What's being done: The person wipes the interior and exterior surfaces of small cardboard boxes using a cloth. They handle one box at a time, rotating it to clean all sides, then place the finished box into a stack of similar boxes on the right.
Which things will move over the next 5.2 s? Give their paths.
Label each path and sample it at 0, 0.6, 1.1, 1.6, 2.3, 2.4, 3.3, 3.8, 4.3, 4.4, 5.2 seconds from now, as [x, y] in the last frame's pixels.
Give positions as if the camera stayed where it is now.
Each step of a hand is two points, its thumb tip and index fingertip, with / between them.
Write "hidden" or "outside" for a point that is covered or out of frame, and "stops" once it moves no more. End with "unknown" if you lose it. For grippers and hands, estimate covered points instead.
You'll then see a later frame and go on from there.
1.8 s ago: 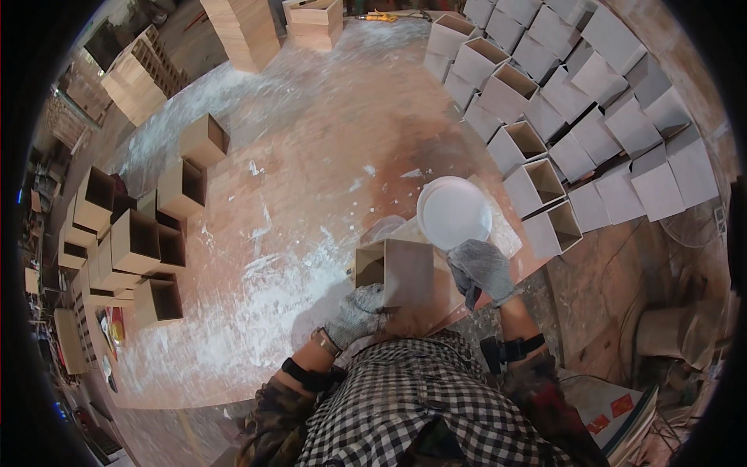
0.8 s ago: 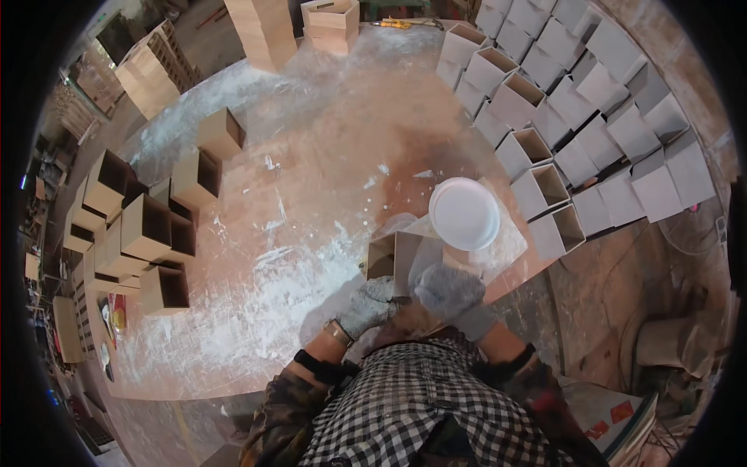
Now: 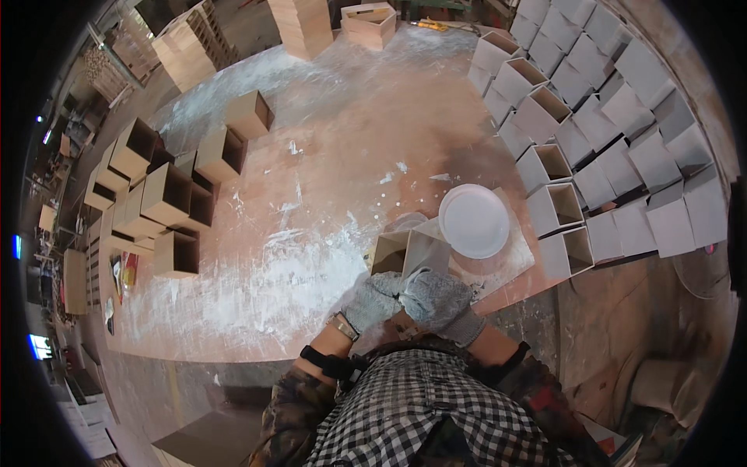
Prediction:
grey wiping cloth: [423, 292] [433, 236] [425, 234] [447, 230] [444, 280] [443, 291] [422, 315] [405, 266] [442, 228] [447, 225] [431, 229]
right hand: [416, 270]/[429, 259] [417, 249]/[422, 244] [413, 245]/[416, 240] [435, 234]/[441, 235] [440, 264]/[445, 262] [438, 281]/[444, 279] [416, 316]/[414, 311] [396, 273]/[400, 265] [449, 208]/[450, 207] [460, 205]/[461, 205] [426, 227]/[428, 222]

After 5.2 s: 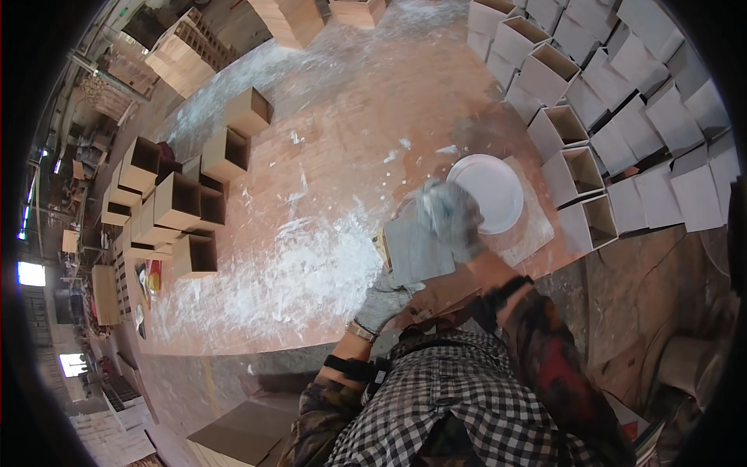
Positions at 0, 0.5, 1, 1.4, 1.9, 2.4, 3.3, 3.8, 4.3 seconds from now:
grey wiping cloth: [433, 208] [427, 245] [419, 289] [462, 245] [450, 269] [421, 266] [441, 274] [454, 270] [402, 234]
right hand: [427, 207]/[429, 201] [413, 251]/[414, 245] [407, 294]/[408, 294] [462, 229]/[466, 224] [438, 270]/[445, 264] [412, 266]/[418, 257] [435, 270]/[439, 258] [442, 271]/[452, 260] [402, 250]/[409, 238]

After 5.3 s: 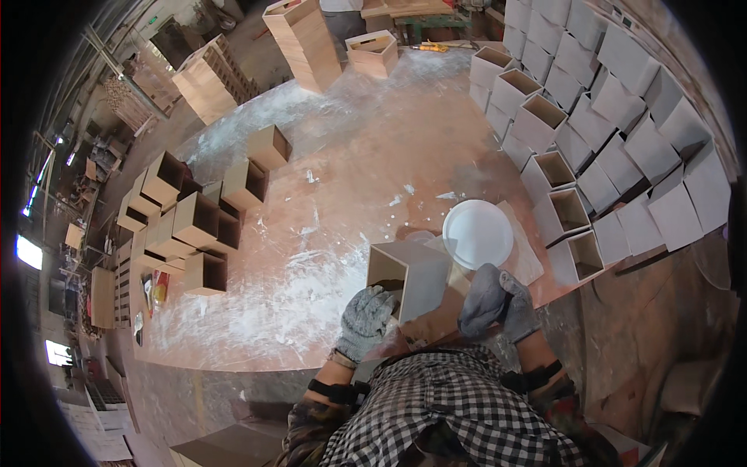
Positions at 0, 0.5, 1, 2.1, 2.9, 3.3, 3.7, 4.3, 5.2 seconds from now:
small open cardboard box: [409, 278] [384, 278] [396, 300] [410, 290] [408, 287] [411, 286] [415, 290] [418, 287] [421, 288]
grey wiping cloth: [480, 300] [468, 290] [463, 303] [425, 293] [424, 293] [426, 265] [437, 289] [443, 264] [442, 262]
left hand: [386, 317]/[392, 300] [356, 324]/[367, 306] [375, 295]/[381, 302] [411, 323]/[405, 305] [411, 318]/[408, 302] [413, 318]/[406, 301] [416, 321]/[409, 305] [415, 324]/[408, 308] [428, 323]/[415, 306]
right hand: [499, 281]/[489, 274] [491, 282]/[477, 261] [467, 300]/[462, 277] [429, 321]/[423, 293] [428, 313]/[421, 290] [420, 273]/[422, 268] [434, 287]/[441, 279] [435, 274]/[440, 261] [435, 265]/[444, 259]

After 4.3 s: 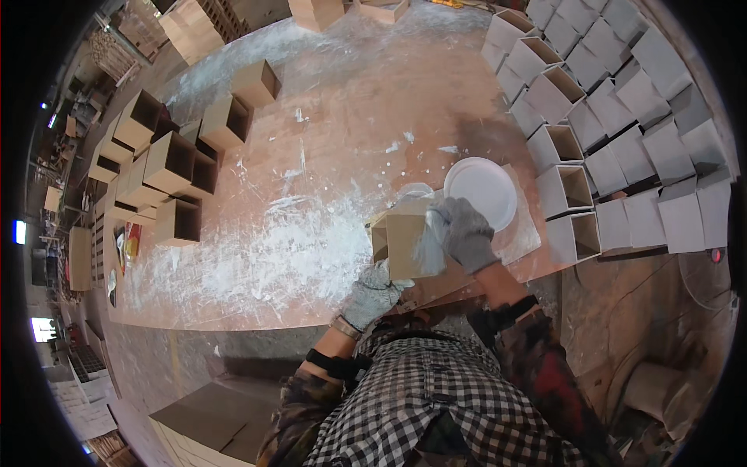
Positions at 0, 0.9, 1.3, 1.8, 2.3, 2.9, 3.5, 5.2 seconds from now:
grey wiping cloth: [438, 222] [438, 220] [444, 214] [428, 215] [424, 234] [414, 279] [404, 235] [463, 240]
left hand: [403, 285]/[396, 267] [417, 285]/[404, 266] [417, 283]/[407, 263] [420, 284]/[408, 265] [417, 282]/[410, 264] [415, 287]/[412, 271] [420, 283]/[421, 268] [423, 285]/[423, 274]
right hand: [429, 232]/[434, 219] [430, 223]/[439, 217] [423, 216]/[435, 215] [425, 221]/[436, 224] [416, 235]/[422, 226] [405, 275]/[403, 257] [406, 234]/[412, 227] [463, 228]/[462, 222]

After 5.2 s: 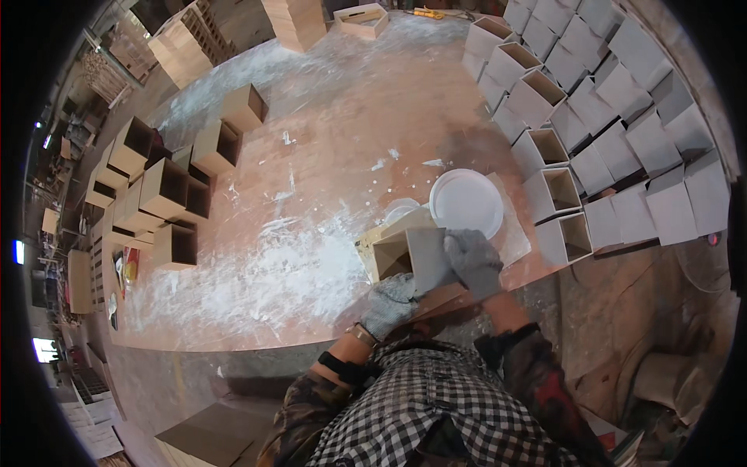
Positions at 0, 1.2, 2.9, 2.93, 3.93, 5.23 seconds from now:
small open cardboard box: [413, 259] [410, 260] [366, 287] [365, 288] [403, 260] [402, 251]
grey wiping cloth: [455, 251] [459, 274] [442, 266] [442, 266] [439, 271] [439, 236]
left hand: [417, 297]/[417, 287] [416, 296]/[415, 286] [337, 313]/[344, 284] [336, 310]/[345, 282] [410, 245]/[406, 242] [409, 289]/[409, 276]
right hand: [454, 239]/[453, 234] [455, 265]/[455, 259] [441, 241]/[439, 240] [441, 241]/[439, 241] [434, 269]/[437, 266] [429, 236]/[432, 229]

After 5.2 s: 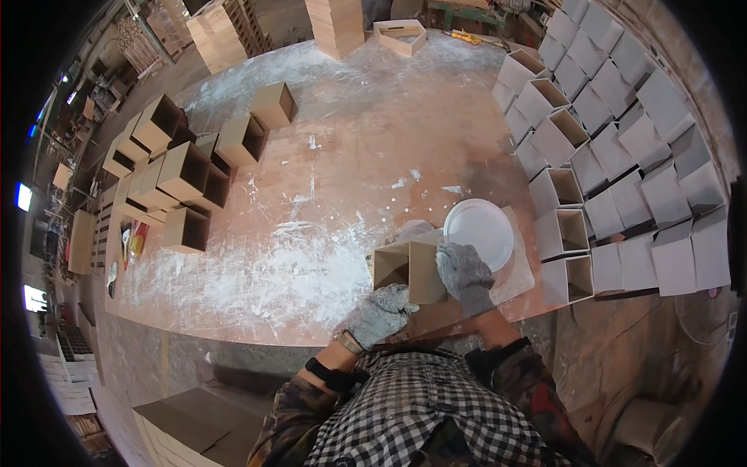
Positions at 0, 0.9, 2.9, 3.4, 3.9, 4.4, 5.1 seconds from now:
grey wiping cloth: [447, 262] [469, 292] [465, 311] [427, 269] [440, 257] [425, 257] [419, 239]
left hand: [411, 310]/[413, 296] [403, 311]/[400, 295] [394, 303]/[395, 293] [404, 307]/[400, 293] stops
right hand: [437, 260]/[441, 254] [462, 287]/[462, 281] [474, 291]/[461, 293] [426, 268]/[432, 261] [435, 260]/[439, 256] [422, 261]/[425, 256] [413, 246]/[415, 245]

